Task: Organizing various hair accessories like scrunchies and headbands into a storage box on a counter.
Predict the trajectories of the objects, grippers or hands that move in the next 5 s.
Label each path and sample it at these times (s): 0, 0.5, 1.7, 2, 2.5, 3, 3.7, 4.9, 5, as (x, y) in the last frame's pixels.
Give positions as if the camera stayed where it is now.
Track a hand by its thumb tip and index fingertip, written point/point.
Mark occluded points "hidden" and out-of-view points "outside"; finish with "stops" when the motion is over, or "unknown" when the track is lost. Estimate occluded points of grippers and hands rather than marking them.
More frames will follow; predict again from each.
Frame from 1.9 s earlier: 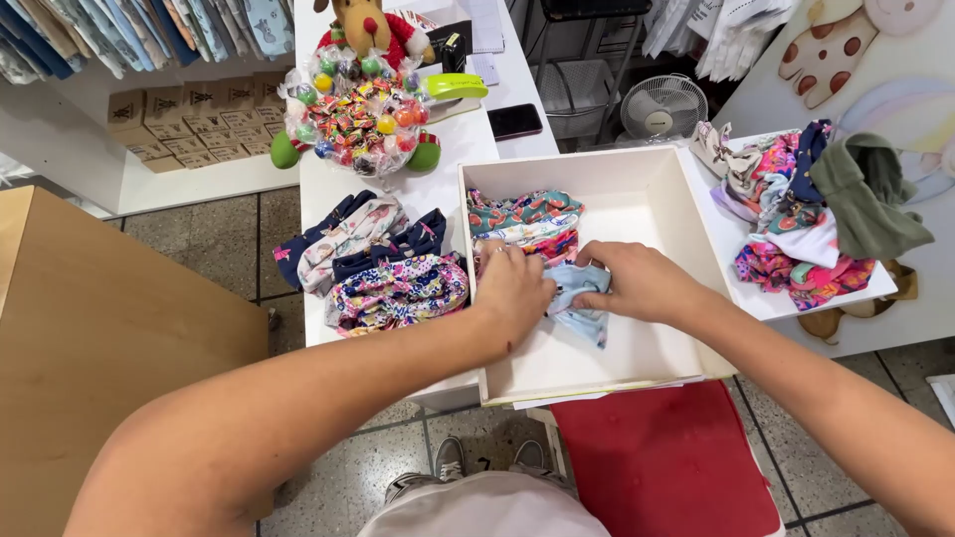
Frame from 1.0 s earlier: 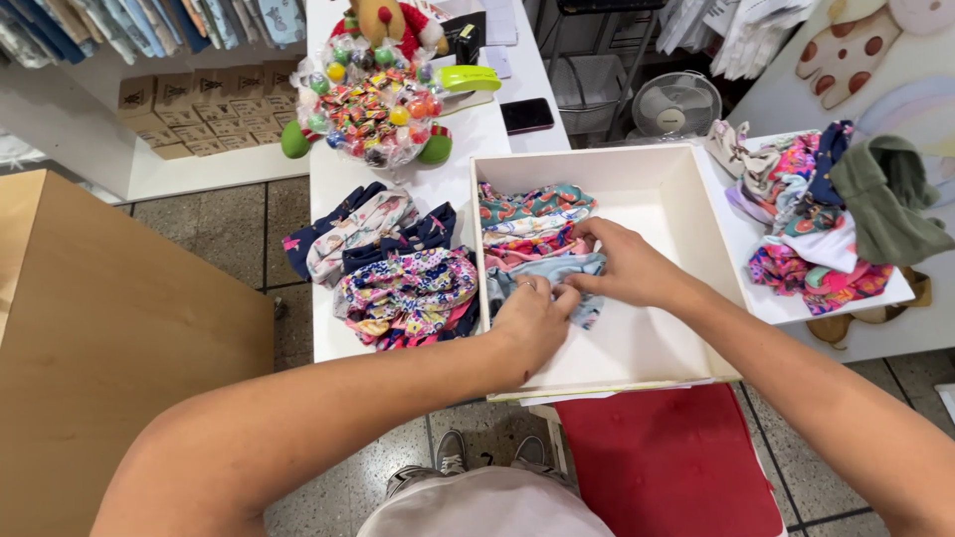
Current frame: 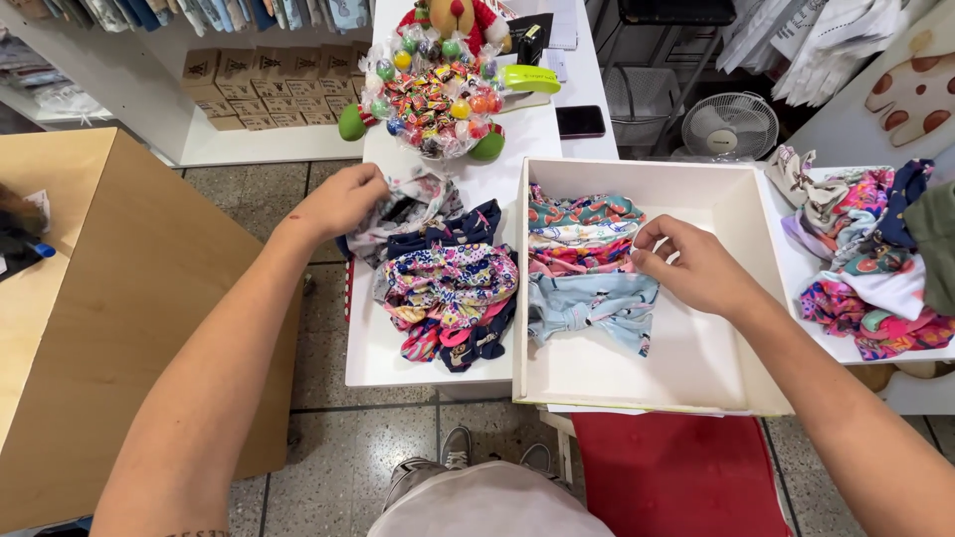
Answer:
white floral headband: (406, 209) (408, 141) (623, 337) (597, 353) (598, 334) (612, 326) (601, 308) stops
navy bow headband with pink print: (346, 243) (346, 243) (346, 243) (346, 243) (346, 243) (346, 243) (397, 205) (637, 317) (652, 356)
left hand: (389, 187)/(385, 200) (363, 124)/(354, 127) (554, 336)/(564, 333) (554, 357)/(544, 334) (575, 317)/(568, 304) (585, 363)/(598, 355) (396, 200)/(380, 188) (590, 331)/(598, 304) (601, 388)/(613, 339)
right hand: (636, 258)/(636, 249) (629, 256)/(630, 258) (666, 394)/(652, 345) (636, 395)/(614, 340) (615, 328)/(617, 320) (647, 278)/(652, 280) (648, 250)/(642, 250) (634, 358)/(622, 315) (657, 373)/(637, 360)

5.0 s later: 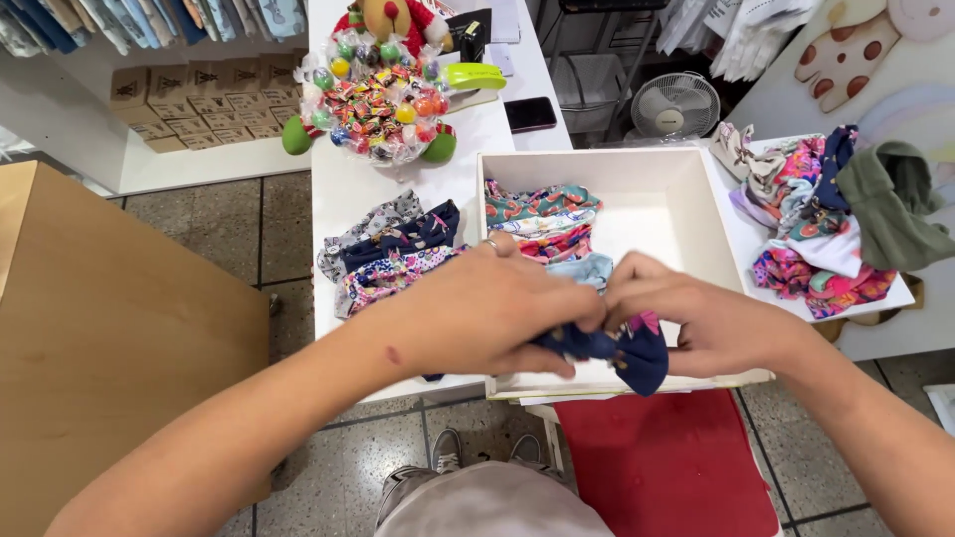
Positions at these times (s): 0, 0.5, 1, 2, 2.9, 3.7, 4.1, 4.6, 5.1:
navy bow headband with pink print: (612, 346) (573, 334) (573, 332) (556, 327) stops
gray headband with black pattern: (367, 231) (367, 231) (367, 231) (366, 213) (557, 332) (573, 344) (607, 318) (574, 327) (578, 329)
left hand: (571, 379)/(578, 328) (545, 351)/(532, 349) (536, 343)/(529, 331) (344, 208)/(331, 202) (546, 338)/(547, 329) (522, 349)/(522, 339) (593, 356)/(604, 344) (532, 363)/(554, 351) (551, 371)/(560, 357)
right hand: (624, 357)/(605, 346) (601, 340)/(596, 334) (608, 332)/(603, 307) (625, 328)/(620, 316) (631, 325)/(625, 320) (599, 334)/(590, 325) (605, 339)/(603, 319) (605, 338)/(609, 313) (601, 312)/(605, 289)

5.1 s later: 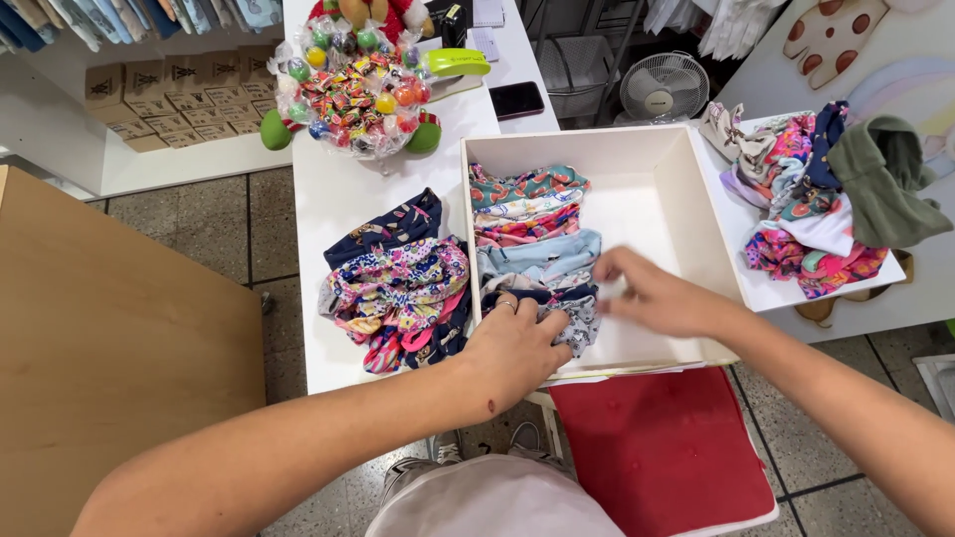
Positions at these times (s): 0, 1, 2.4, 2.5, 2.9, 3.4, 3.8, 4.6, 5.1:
gray headband with black pattern: (570, 322) (541, 299) stops
navy headband with colorful print: (385, 230) (385, 230) (536, 259) (542, 260) (579, 331) (575, 331) (576, 334) (579, 347) (558, 336)
light gray dotted headband: hidden hidden hidden hidden (431, 226) (411, 217) stops
left hand: (545, 363)/(554, 349) (576, 337)/(576, 318) (505, 263)/(502, 229) (515, 289)/(504, 231) (433, 223)/(419, 180) (544, 369)/(556, 303) (526, 352)/(566, 319) (559, 353)/(570, 331) (516, 347)/(524, 336)
right hand: (594, 302)/(598, 278) (622, 175)/(604, 159) (579, 276)/(567, 251) (587, 270)/(574, 251) (636, 320)/(620, 313) (603, 337)/(589, 332) (600, 345)/(589, 337) (589, 316)/(570, 329) (572, 331)/(564, 324)

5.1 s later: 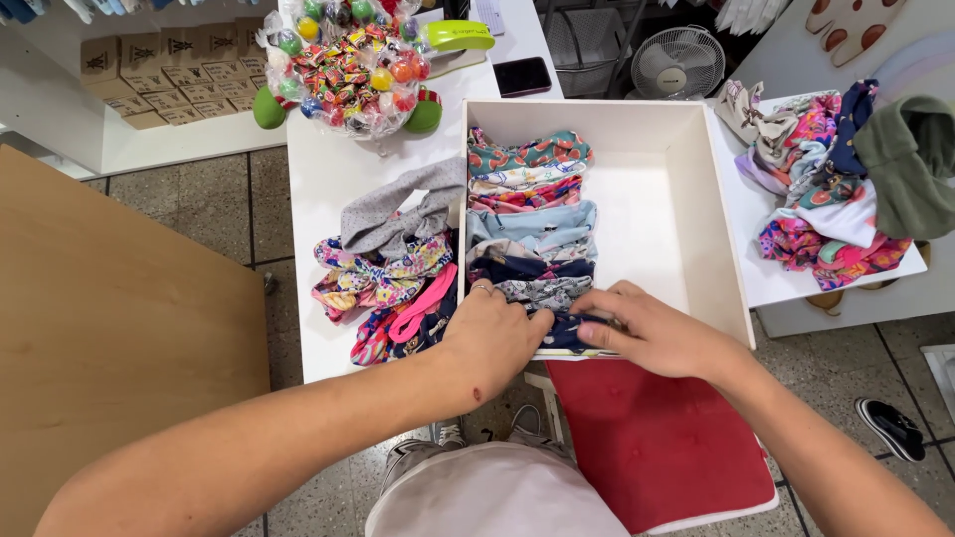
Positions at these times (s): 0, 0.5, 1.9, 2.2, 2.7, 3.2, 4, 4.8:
navy headband with colorful print: (561, 330) (555, 330) (540, 320) stops
light gray dotted headband: (401, 209) (401, 209) (410, 180) (436, 174) (618, 146) (620, 146) (616, 149) (600, 144)
left hand: (517, 340)/(525, 328) (515, 324)/(526, 305) (403, 224)/(387, 206) (424, 218)/(415, 189) (591, 158)/(599, 134) (581, 158)/(591, 132) (578, 170)/(589, 143) (587, 162)/(573, 147)
right hand: (576, 325)/(567, 317) (581, 327)/(579, 315) (554, 140)/(561, 130) (568, 139)/(565, 137) (647, 154)/(642, 144) (657, 133)/(666, 128) (654, 143)/(657, 145) (633, 140)/(633, 139)

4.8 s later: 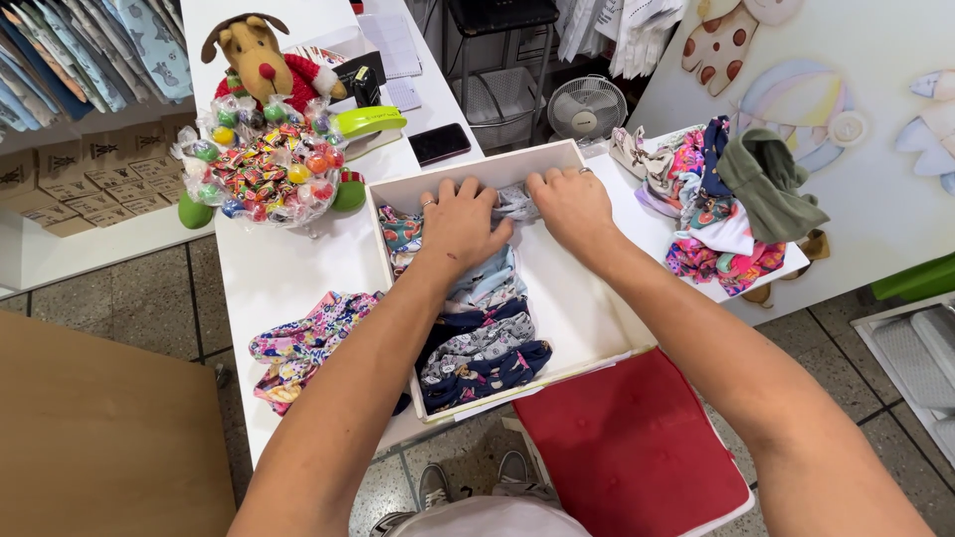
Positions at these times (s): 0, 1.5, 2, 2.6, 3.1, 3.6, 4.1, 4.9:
multicolor floral headband: (310, 330) (310, 330) (310, 340) (263, 317) (511, 236) (539, 224) (533, 225) (542, 231)
left hand: (508, 221)/(494, 209) (509, 216)/(501, 188) (316, 362)/(297, 325) (231, 303)/(242, 304) (480, 223)/(473, 220) (524, 220)/(516, 216) (517, 235)/(519, 215) (519, 239)/(511, 228)
right hand: (546, 195)/(546, 194) (520, 229)/(526, 219) (559, 318)/(563, 322) (489, 377)/(475, 369) (565, 236)/(554, 203) (567, 228)/(559, 204) (563, 227)/(551, 213) (566, 205)/(564, 207)

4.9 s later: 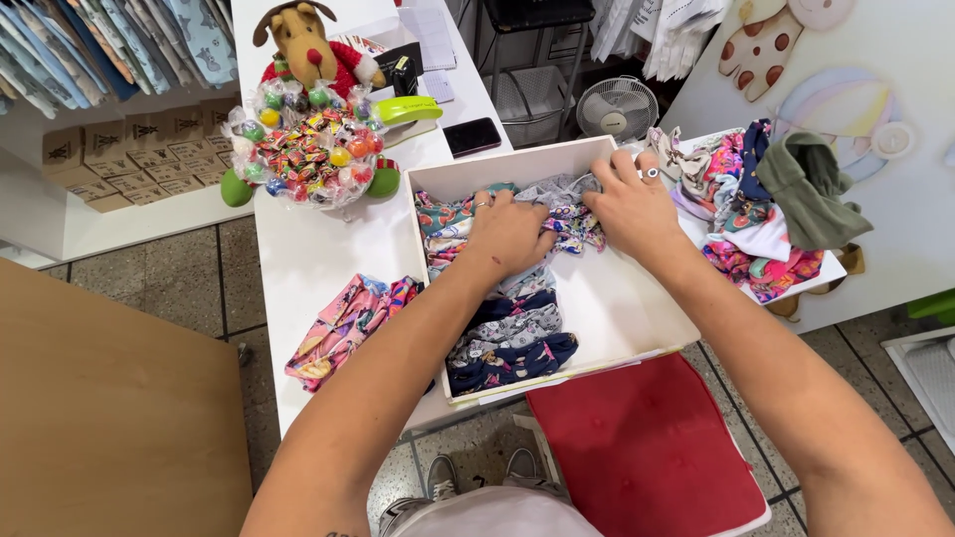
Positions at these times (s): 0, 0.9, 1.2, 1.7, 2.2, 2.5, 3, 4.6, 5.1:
multicolor floral headband: (573, 227) (571, 229) (571, 229) (571, 229) (571, 229) (571, 229) (585, 221) (548, 217) (548, 217)
light pink printed headband: (336, 328) (332, 331) (331, 332) (323, 329) (549, 226) (595, 280) (572, 293) (563, 250) (563, 250)
vivid patterned headband with neon pink band: (400, 295) (400, 295) (400, 295) (400, 295) (400, 295) (400, 295) (400, 295) (400, 295) (359, 330)
left hand: (550, 234)/(542, 222) (437, 240)/(446, 205) (353, 349)/(338, 327) (326, 353)/(321, 345) (529, 261)/(532, 232) (610, 267)/(596, 257) (573, 226)/(558, 215) (381, 345)/(365, 316) (344, 349)/(348, 342)
right hand: (599, 202)/(596, 204) (626, 250)/(601, 210) (601, 275)/(602, 292) (541, 296)/(541, 318) (630, 254)/(625, 173) (630, 286)/(621, 263) (591, 322)/(578, 284) unknown

